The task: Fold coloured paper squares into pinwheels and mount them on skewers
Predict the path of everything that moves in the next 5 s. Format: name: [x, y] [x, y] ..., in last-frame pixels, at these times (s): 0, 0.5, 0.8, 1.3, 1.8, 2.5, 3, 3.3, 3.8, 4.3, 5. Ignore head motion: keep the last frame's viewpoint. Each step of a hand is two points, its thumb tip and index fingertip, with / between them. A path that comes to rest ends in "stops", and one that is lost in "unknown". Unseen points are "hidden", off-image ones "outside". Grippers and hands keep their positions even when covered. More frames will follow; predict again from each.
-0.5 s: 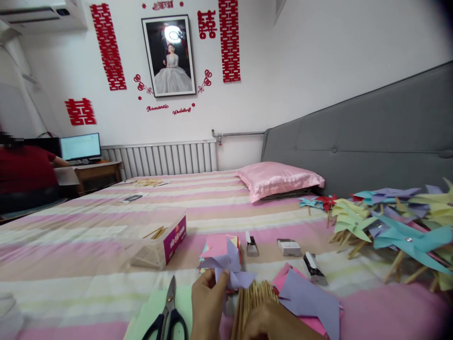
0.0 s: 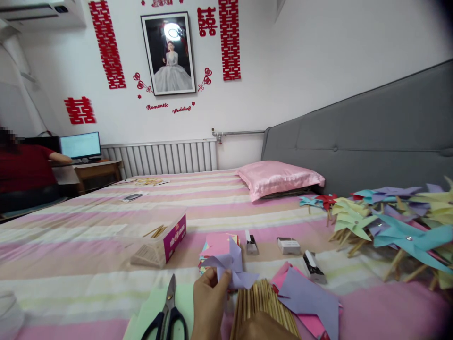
purple paper pinwheel: [232, 270] [233, 270] [233, 270] [233, 270] [247, 278] [246, 276] [246, 276] [246, 275] [248, 276] [250, 275] [253, 277]
left hand: [232, 270]/[230, 278] [231, 270]/[230, 278] [232, 269]/[230, 278] [233, 270]/[230, 281] [249, 278]/[248, 287] [249, 277]/[247, 287] [246, 277]/[246, 287] [248, 277]/[242, 291] [248, 278]/[247, 288] [248, 278]/[248, 286] [252, 281]/[252, 286]

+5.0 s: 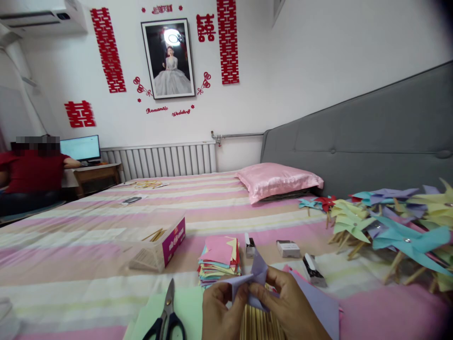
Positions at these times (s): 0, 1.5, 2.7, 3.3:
purple paper pinwheel: [252, 281] [252, 282] [273, 264] [271, 265]
left hand: [251, 285]/[251, 290] [252, 285]/[254, 289] [237, 297]/[234, 305] [230, 314]/[234, 320]
right hand: [249, 282]/[240, 265] [250, 281]/[240, 269] [270, 264]/[264, 255] [267, 266]/[265, 260]

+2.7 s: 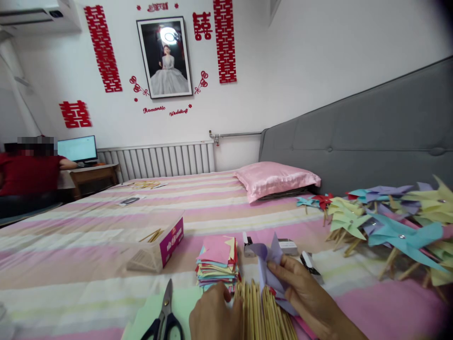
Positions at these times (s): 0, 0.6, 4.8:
purple paper pinwheel: [269, 263] [268, 264] [263, 285]
left hand: [234, 297]/[232, 305] [228, 314]/[232, 320] [258, 292]/[267, 300]
right hand: [266, 263]/[261, 255] [264, 265]/[261, 260] [262, 274]/[258, 274]

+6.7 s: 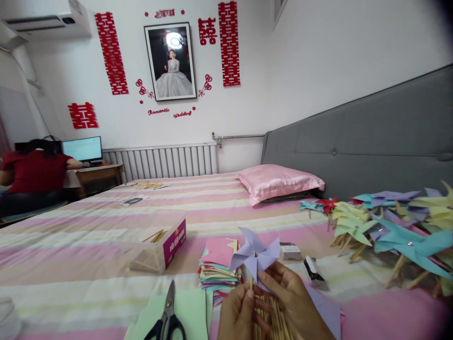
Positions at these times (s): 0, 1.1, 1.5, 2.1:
purple paper pinwheel: [255, 255] [249, 254] [241, 248] [218, 244]
wooden skewer: [251, 291] [248, 297] [241, 285] [235, 294]
silver thumbtack: [255, 253] [249, 252] [241, 247] [218, 242]
left hand: [258, 285]/[264, 293] [252, 283]/[257, 295] [247, 279]/[254, 287] [234, 272]/[240, 272]
right hand: [258, 272]/[256, 264] [273, 260]/[276, 261] [258, 272]/[262, 278] [238, 322]/[239, 317]

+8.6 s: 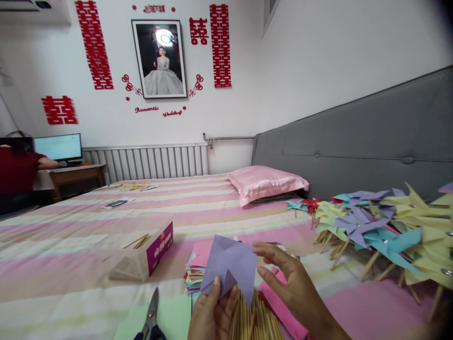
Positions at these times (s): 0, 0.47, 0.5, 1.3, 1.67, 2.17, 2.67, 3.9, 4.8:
slit purple paper square: [231, 267] [237, 276] [237, 276] [240, 278] [244, 282] [269, 293] [269, 295] [250, 284] [252, 302]
left hand: [224, 278]/[224, 275] [236, 282]/[233, 284] [237, 283]/[233, 284] [244, 300]/[240, 283] [246, 299]/[241, 291] [250, 302]/[249, 308] [243, 301]/[249, 309] [246, 293]/[249, 303] [246, 298]/[252, 293]
right hand: [262, 267]/[253, 255] [250, 278]/[246, 273] [250, 278]/[246, 272] [251, 274]/[247, 269] [250, 276]/[248, 270] [258, 263]/[257, 244] [260, 265]/[261, 258] [259, 262]/[261, 251] [254, 278]/[254, 248]

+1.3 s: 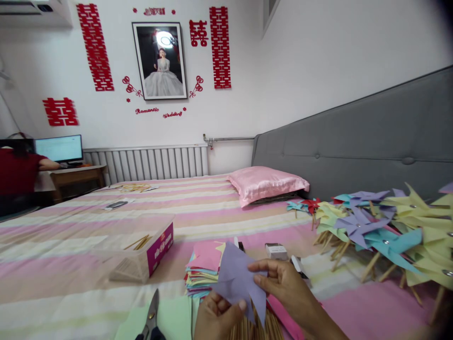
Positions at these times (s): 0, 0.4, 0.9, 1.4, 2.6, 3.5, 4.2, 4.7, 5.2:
slit purple paper square: [241, 280] [244, 283] [270, 295] [270, 296] [250, 285] [252, 303] [220, 283] [225, 286] [230, 286]
left hand: [245, 301]/[240, 284] [246, 300]/[241, 292] [250, 304]/[250, 310] [243, 303]/[250, 310] [247, 294]/[249, 305] [246, 300]/[253, 294] [225, 281]/[221, 278] [226, 281]/[224, 279] [233, 285]/[231, 286]
right hand: [251, 276]/[248, 270] [251, 277]/[248, 271] [259, 264]/[257, 245] [260, 266]/[262, 259] [259, 263]/[261, 252] [255, 280]/[255, 249] [254, 299]/[245, 292] [246, 311]/[232, 308] [241, 299]/[244, 309]

